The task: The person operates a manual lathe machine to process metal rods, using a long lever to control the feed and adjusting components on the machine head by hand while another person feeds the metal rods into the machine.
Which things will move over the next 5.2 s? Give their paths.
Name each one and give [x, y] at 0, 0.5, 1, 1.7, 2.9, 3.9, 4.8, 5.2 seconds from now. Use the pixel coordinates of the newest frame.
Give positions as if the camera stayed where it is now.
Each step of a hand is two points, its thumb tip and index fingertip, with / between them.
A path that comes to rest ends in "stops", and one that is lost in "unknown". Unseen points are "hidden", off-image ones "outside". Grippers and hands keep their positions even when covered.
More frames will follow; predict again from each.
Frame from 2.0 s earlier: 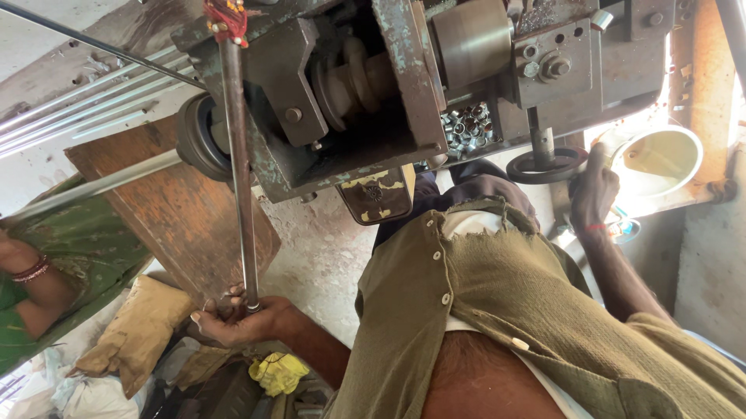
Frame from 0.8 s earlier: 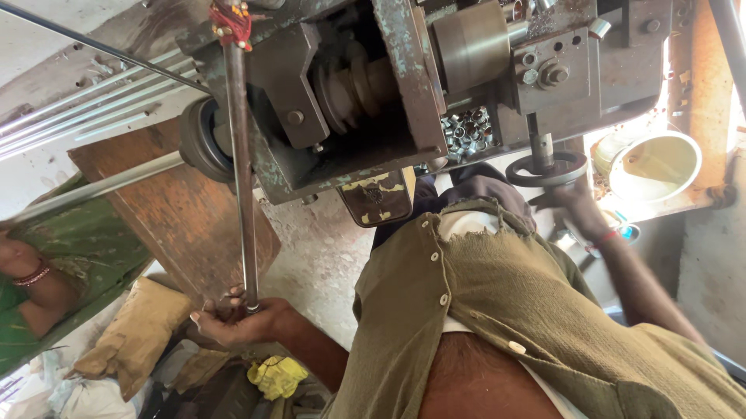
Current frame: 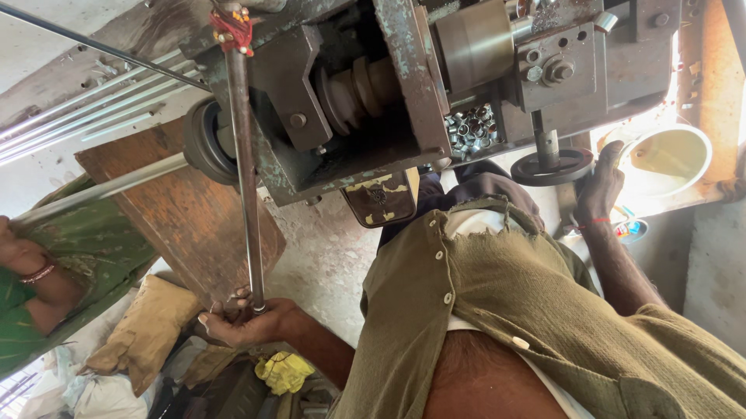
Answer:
long steel lever with red cloth tie: [246, 177] [248, 177] [246, 178] [246, 180] [246, 181] [248, 177] [329, 323] [329, 323]
left hand: [202, 320]/[215, 306] [204, 321]/[219, 308] [205, 324]/[213, 306] [203, 325]/[213, 309] [210, 322]/[216, 306] [240, 306]/[226, 294] [226, 289]/[163, 405] [235, 329]/outside
right hand: [622, 145]/[576, 164] [584, 158]/[569, 184] [554, 196]/[536, 203] [558, 178]/[551, 162] [609, 148]/[581, 174] [541, 189]/[533, 198] [540, 111]/[523, 108] [546, 105]/[532, 102]

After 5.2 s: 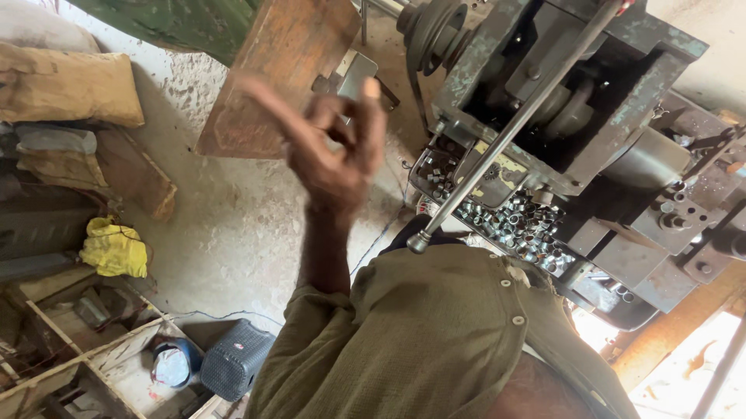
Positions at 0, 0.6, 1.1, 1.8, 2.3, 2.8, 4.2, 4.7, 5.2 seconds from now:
long steel lever with red cloth tie: [519, 119] [519, 119] [519, 119] [500, 78] [468, 69] [497, 82] [477, 63] stops
black lathe handwheel: hidden hidden hidden [541, 282] [563, 272] stops
small cut metal ring: hidden hidden hidden hidden hidden hidden [715, 174] [697, 216] [662, 217]
left hand: [358, 96]/[254, 88] [397, 135]/[358, 156] [383, 147]/[324, 176] [397, 212]/[421, 153] [375, 204]/[393, 195] [395, 225]/[396, 215] [390, 171]/[379, 163] [390, 168]/[380, 159] [392, 168]/[383, 156]
right hand: [536, 250]/[527, 242] [529, 248]/[522, 244] [527, 244]/[522, 244] [494, 287]/[492, 287] [477, 304]/[474, 312] [578, 308]/[568, 310] [710, 182]/[741, 173] [700, 236]/[716, 219] [667, 234]/[685, 217]

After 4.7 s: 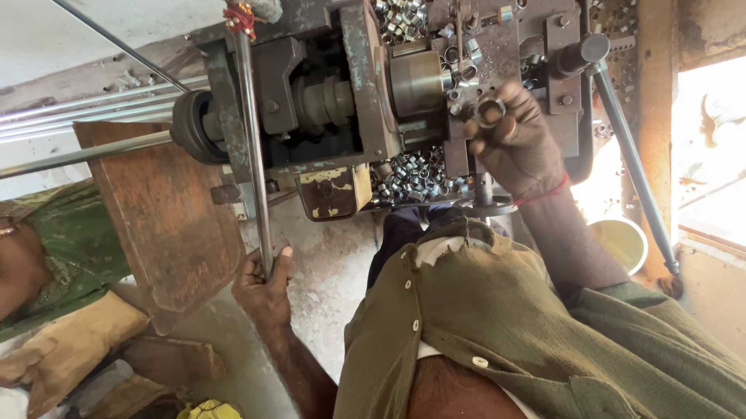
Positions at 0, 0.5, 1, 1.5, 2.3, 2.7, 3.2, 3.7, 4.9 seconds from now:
small cut metal ring: [491, 112] [472, 132] [397, 213] hidden hidden hidden hidden hidden hidden
right hand: [506, 124]/[504, 103] [488, 141]/[487, 118] [402, 216]/[392, 209] [428, 182]/[428, 178] [485, 83]/[490, 43] [483, 61]/[469, 44] [495, 45]/[494, 29] [481, 57]/[477, 57] unknown

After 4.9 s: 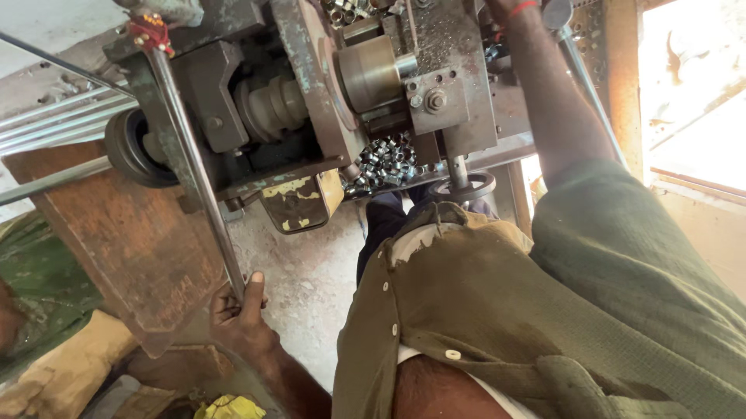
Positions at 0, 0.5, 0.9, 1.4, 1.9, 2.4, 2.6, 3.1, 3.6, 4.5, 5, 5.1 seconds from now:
long steel lever with red cloth tie: [196, 169] [199, 170] [198, 169] [225, 161] [209, 151] [225, 144] [224, 141] [253, 143] [279, 122] [243, 131] [221, 134] [215, 144]
black lathe handwheel: [463, 187] [463, 187] [463, 187] [463, 187] [463, 187] [463, 187] [463, 187] [463, 187] [463, 187] [463, 187] [457, 142] [454, 140]
gray lever with round hub: [596, 107] [596, 107] [596, 107] [596, 107] [540, 65] [598, 13] [586, 2] [605, 11] [624, 36] [592, 72] stops
left hand: [255, 277]/[246, 282] [257, 277]/[246, 282] [258, 280]/[247, 285] [266, 260]/[250, 264] [253, 252]/[240, 255] [273, 246]/[267, 237] [292, 246]/[286, 224] [323, 251]/[304, 212] [331, 247]/[315, 204] [324, 235]/[310, 212] [232, 254]/[246, 245] [200, 273]/[221, 256]

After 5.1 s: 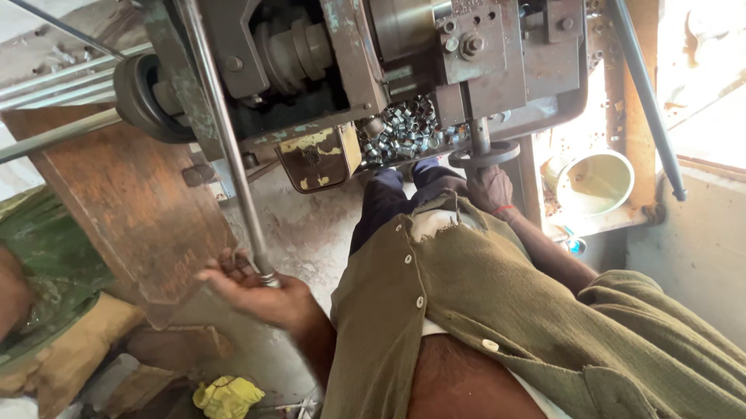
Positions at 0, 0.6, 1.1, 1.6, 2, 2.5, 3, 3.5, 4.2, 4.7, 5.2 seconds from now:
long steel lever with red cloth tie: [228, 140] [187, 133] [182, 143] [180, 138] [176, 150] [178, 143] [178, 147] [177, 148] [177, 143] [173, 142] [189, 142]
black lathe handwheel: [484, 154] [489, 169] [494, 163] [491, 154] [485, 159] [484, 149] [482, 150] [480, 149] [482, 150] [482, 157] [483, 159]
left hand: [204, 278]/[227, 260] [124, 294]/[147, 282] [112, 290]/[137, 290] [126, 280]/[127, 276] [109, 288]/[134, 286] [109, 284]/[133, 283] [109, 286]/[132, 286] [113, 290]/[131, 287] [111, 289]/[128, 286] [110, 287]/[124, 284] [142, 286]/[153, 280]
right hand: [468, 171]/[465, 165] [451, 182]/[470, 175] [451, 178]/[454, 185] [506, 181]/[503, 178] [513, 194]/[516, 199] [490, 182]/[484, 200] [543, 169]/[510, 200] [548, 163]/[518, 196] [549, 165]/[519, 196] [508, 185]/[498, 197] [481, 178]/[488, 173]

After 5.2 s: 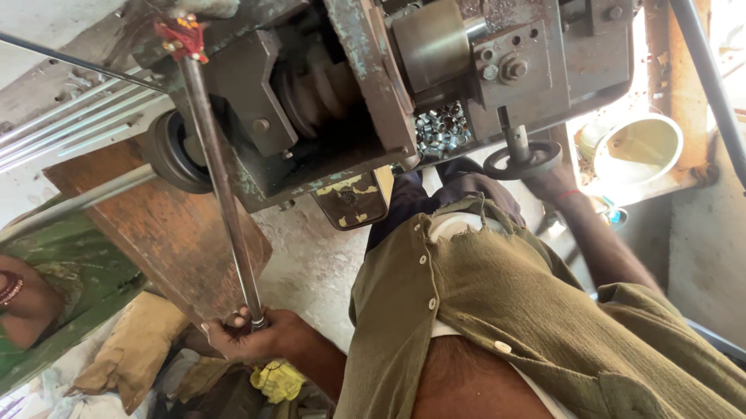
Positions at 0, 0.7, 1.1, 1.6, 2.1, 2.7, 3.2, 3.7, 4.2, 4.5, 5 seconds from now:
left hand: [211, 331]/[219, 323] [185, 342]/[189, 330] [178, 335]/[196, 330] [182, 334]/[194, 327] [181, 334]/[196, 330] [183, 340]/[198, 329] [184, 335]/[197, 330] [181, 334]/[195, 325] [183, 337]/[196, 330] [178, 334]/[198, 333] [205, 340]/[202, 325]
right hand: [514, 164]/[520, 155] [531, 167]/[522, 183] [584, 142]/[544, 159] [584, 146]/[546, 165] [536, 171]/[528, 169] [491, 184]/[490, 181] [514, 176]/[508, 185] [588, 148]/[550, 171] [573, 156]/[547, 183] [499, 168]/[500, 175] [512, 165]/[510, 162]

